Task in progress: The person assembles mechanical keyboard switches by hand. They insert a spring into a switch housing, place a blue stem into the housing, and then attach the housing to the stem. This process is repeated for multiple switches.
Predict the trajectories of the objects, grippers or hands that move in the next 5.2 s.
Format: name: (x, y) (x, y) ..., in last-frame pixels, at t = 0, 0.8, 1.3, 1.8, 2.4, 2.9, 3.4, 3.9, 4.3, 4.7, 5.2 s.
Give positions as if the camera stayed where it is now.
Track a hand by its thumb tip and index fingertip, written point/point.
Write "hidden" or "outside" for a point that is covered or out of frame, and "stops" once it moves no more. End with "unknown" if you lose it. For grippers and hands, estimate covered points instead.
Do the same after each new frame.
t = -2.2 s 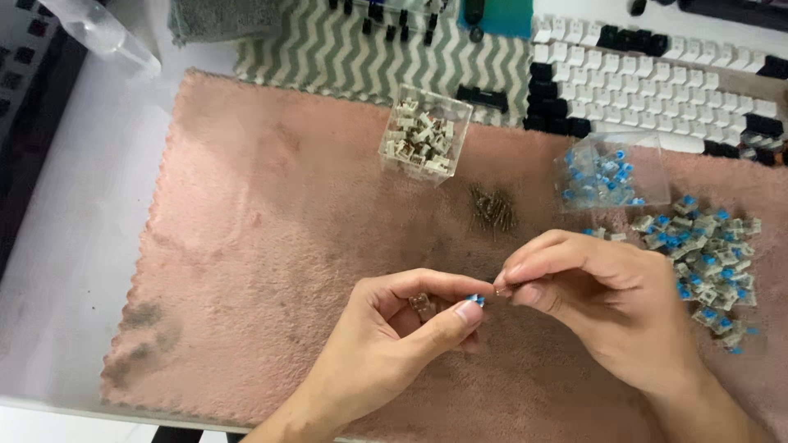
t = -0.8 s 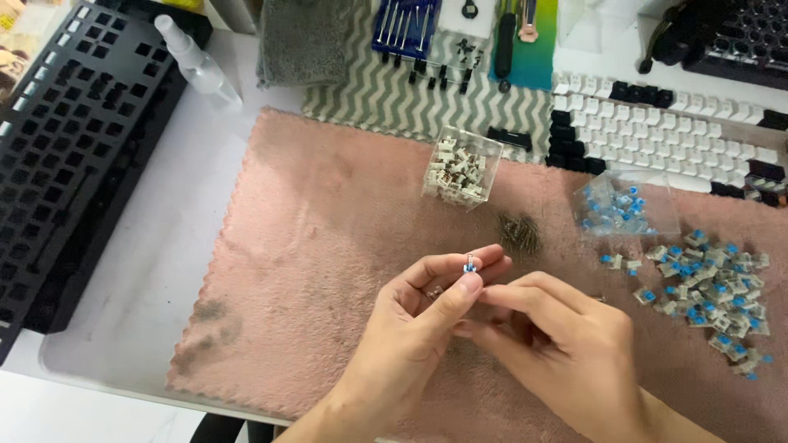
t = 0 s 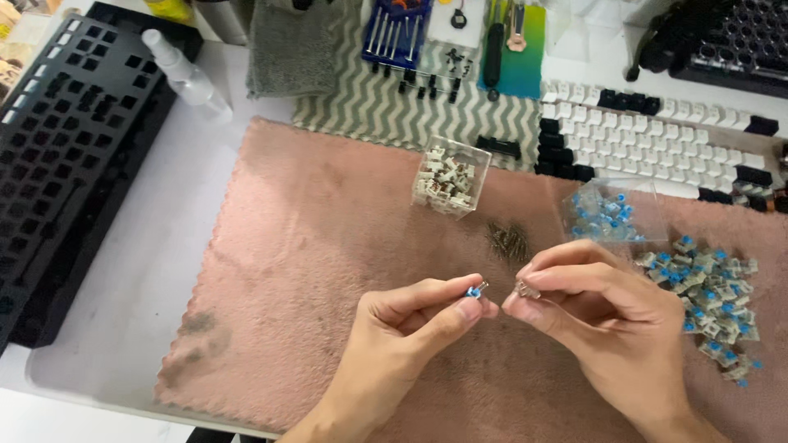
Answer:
blue switch stem: (473, 292) (483, 310) (484, 310) (483, 308) (481, 313) (492, 328) (490, 325) (487, 319) (490, 313) (484, 317) (484, 318)
clear switch top housing: (526, 289) (516, 295) (523, 297) (526, 292) (514, 298) (498, 301) (487, 314) (483, 309) (486, 308) (481, 311) (484, 315)
small metal spring: (483, 285) (497, 310) (498, 311) (497, 313) (491, 325) (502, 341) (502, 337) (503, 330) (504, 320) (499, 322) (498, 325)
left hand: (477, 310)/(487, 285) (478, 325)/(485, 297) (477, 323)/(487, 305) (475, 321)/(482, 302) (467, 322)/(481, 294) (479, 336)/(497, 304) (477, 335)/(492, 307) (472, 329)/(483, 299) (478, 331)/(487, 300) (474, 319)/(481, 307) (478, 317)/(481, 328)
right hand: (515, 308)/(526, 287) (517, 317)/(531, 277) (518, 315)/(529, 286) (529, 304)/(527, 277) (521, 309)/(527, 289) (514, 308)/(498, 291) (510, 322)/(500, 311) (492, 340)/(504, 312) (494, 325)/(498, 309) (494, 330)/(496, 313) (494, 343)/(496, 315)

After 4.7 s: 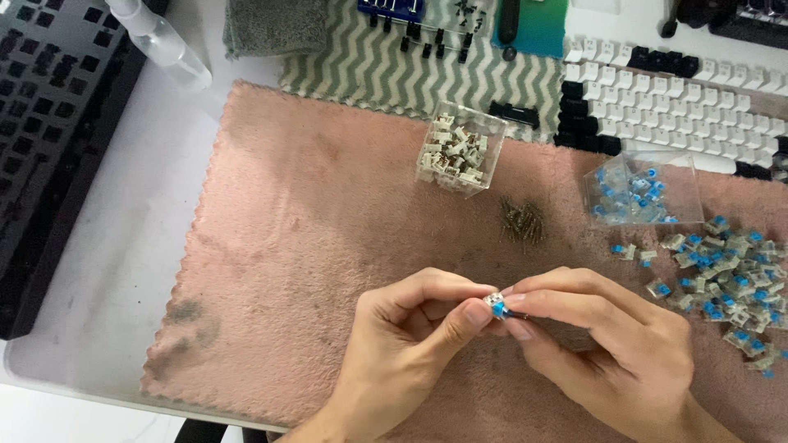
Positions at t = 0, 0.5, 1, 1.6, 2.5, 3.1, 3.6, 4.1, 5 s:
blue switch stem: (497, 309) (497, 310) (495, 308) (495, 311) (491, 309) (491, 298) (481, 288) (481, 284) (489, 302)
clear switch top housing: (494, 302) (497, 306) (496, 307) (495, 309) (491, 309) (493, 296) (483, 287) (483, 283) (489, 302)
small metal spring: (515, 315) (512, 318) (512, 315) (512, 314) hidden hidden hidden (495, 281) (502, 300)
white switch bottom housing: hidden hidden hidden hidden hidden hidden hidden (563, 262) (556, 299)
left hand: (486, 311)/(493, 297) (490, 308)/(492, 319) (487, 314)/(493, 310) (488, 319)/(494, 298) (486, 316)/(497, 297) (485, 311)/(495, 289) (473, 303)/(483, 275) (467, 299)/(480, 270) (486, 326)/(492, 291)
right hand: (507, 323)/(511, 305) (508, 337)/(512, 308) (510, 333)/(512, 308) (515, 329)/(514, 310) (526, 334)/(515, 315) (494, 171)/(485, 159) (468, 151)/(466, 151) (567, 290)/(592, 267) (553, 329)/(549, 287)

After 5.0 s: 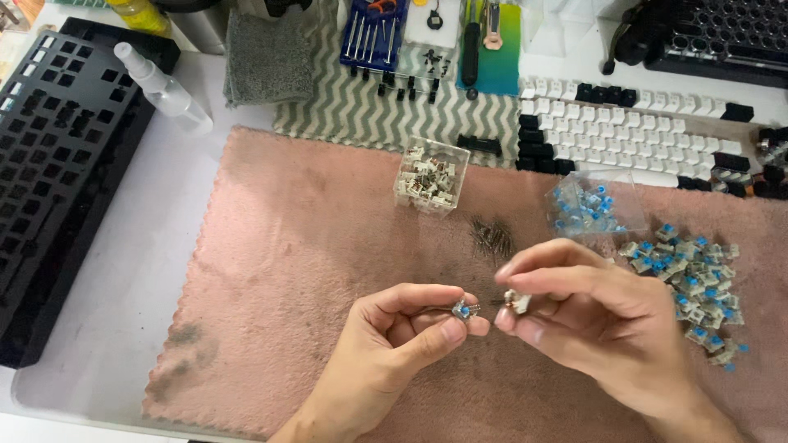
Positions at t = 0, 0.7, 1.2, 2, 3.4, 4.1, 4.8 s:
blue switch stem: (463, 310) (468, 319) (465, 315) (464, 315) (464, 338) (465, 352) (464, 326)
clear switch top housing: (463, 310) (471, 318) (468, 314) (466, 315) (471, 335) (470, 351) (470, 326)
white switch bottom housing: (517, 302) (495, 317) (493, 310) (494, 310) (482, 334) (479, 349) (478, 328)
left hand: (461, 331)/(466, 300) (464, 339)/(468, 314) (460, 338)/(461, 310) (458, 341)/(462, 310) (472, 347)/(471, 329) (460, 351)/(471, 345) (466, 346)/(473, 326)
right hand: (519, 330)/(509, 291) (507, 329)/(491, 307) (507, 317)/(490, 300) (507, 317)/(492, 301) (499, 335)/(484, 326) (496, 349)/(483, 346) (489, 333)/(478, 317)

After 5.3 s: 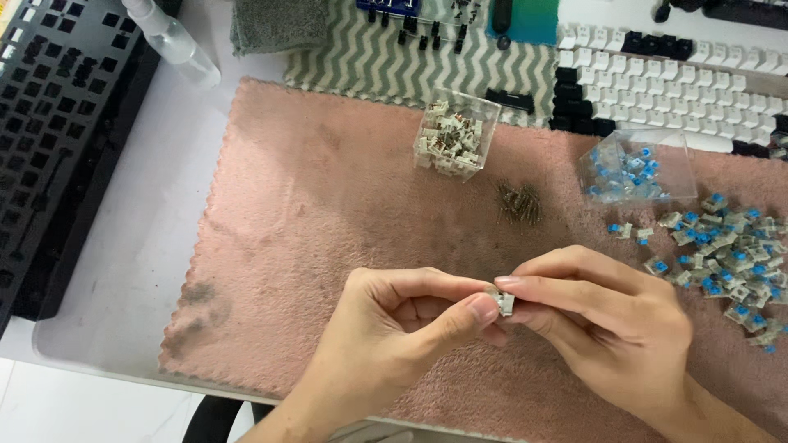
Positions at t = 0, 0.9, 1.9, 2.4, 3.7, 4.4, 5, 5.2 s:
clear switch top with blue stem: hidden hidden hidden hidden hidden hidden (691, 181) (584, 285)
left hand: (488, 312)/(498, 301) (499, 316)/(508, 305) (483, 313)/(490, 293) (493, 310)/(495, 291) (490, 318)/(489, 310) (487, 329)/(491, 317) (515, 326)/(522, 307) (535, 318)/(541, 280)
right hand: (515, 314)/(507, 287) (518, 312)/(501, 293) (518, 312)/(508, 292) (507, 300)/(480, 309) (721, 172)/(701, 164) (644, 161)/(633, 167) (722, 189)/(686, 180) (612, 300)/(587, 284)

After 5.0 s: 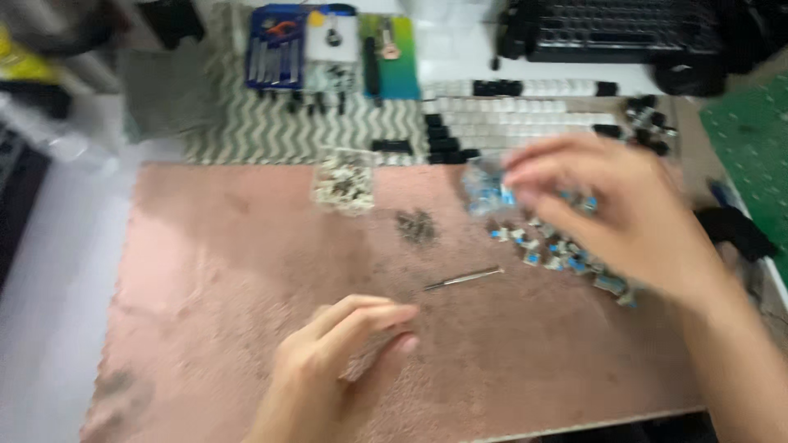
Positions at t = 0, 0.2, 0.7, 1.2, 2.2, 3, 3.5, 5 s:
clear switch top with blue stem: (507, 194) (451, 289) (380, 324) (345, 302) (343, 292) (348, 302) (340, 301) (340, 300)
left hand: (409, 336)/(412, 319) (418, 325)/(423, 293) (376, 338)/(397, 292) (338, 306)/(358, 285) (339, 311)/(348, 283) (340, 321)/(353, 286) (325, 312)/(345, 289) (325, 312)/(350, 278)
right hand: (526, 197)/(504, 194) (473, 296)/(452, 287) (401, 341)/(392, 318) (444, 224)/(428, 216) (427, 280)/(414, 269) (368, 314)/(333, 295) (364, 258)/(345, 241) (408, 254)/(378, 223)

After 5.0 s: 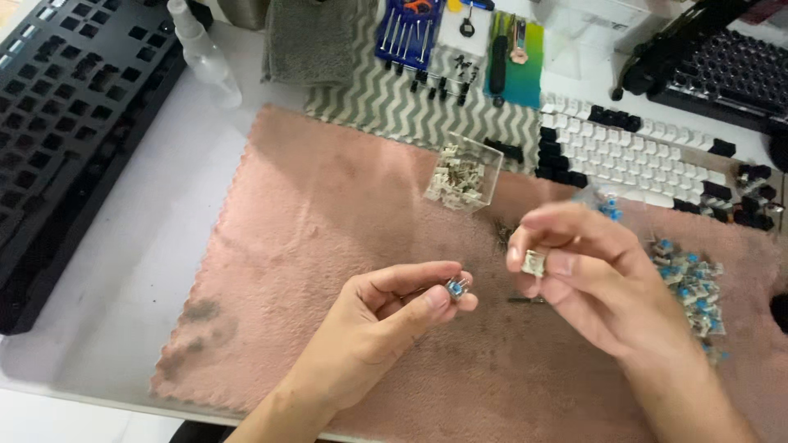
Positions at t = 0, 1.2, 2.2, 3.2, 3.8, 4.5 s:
clear switch top with blue stem: (456, 288) (466, 307) (469, 309) (466, 302) (485, 335) (488, 340)
small metal spring: (465, 282) (478, 305) (479, 304) hidden hidden hidden
white switch bottom housing: (533, 262) (497, 301) (492, 297) (478, 305) (499, 334) (499, 341)
left hand: (444, 297)/(465, 269) (454, 310)/(470, 288) (455, 316)/(469, 287) (465, 323)/(458, 281) (491, 356)/(473, 281) (496, 361)/(471, 277)
right hand: (550, 262)/(527, 223) (506, 311)/(494, 288) (498, 307)/(493, 287) (490, 316)/(485, 301) (536, 382)/(509, 341) (524, 382)/(511, 334)

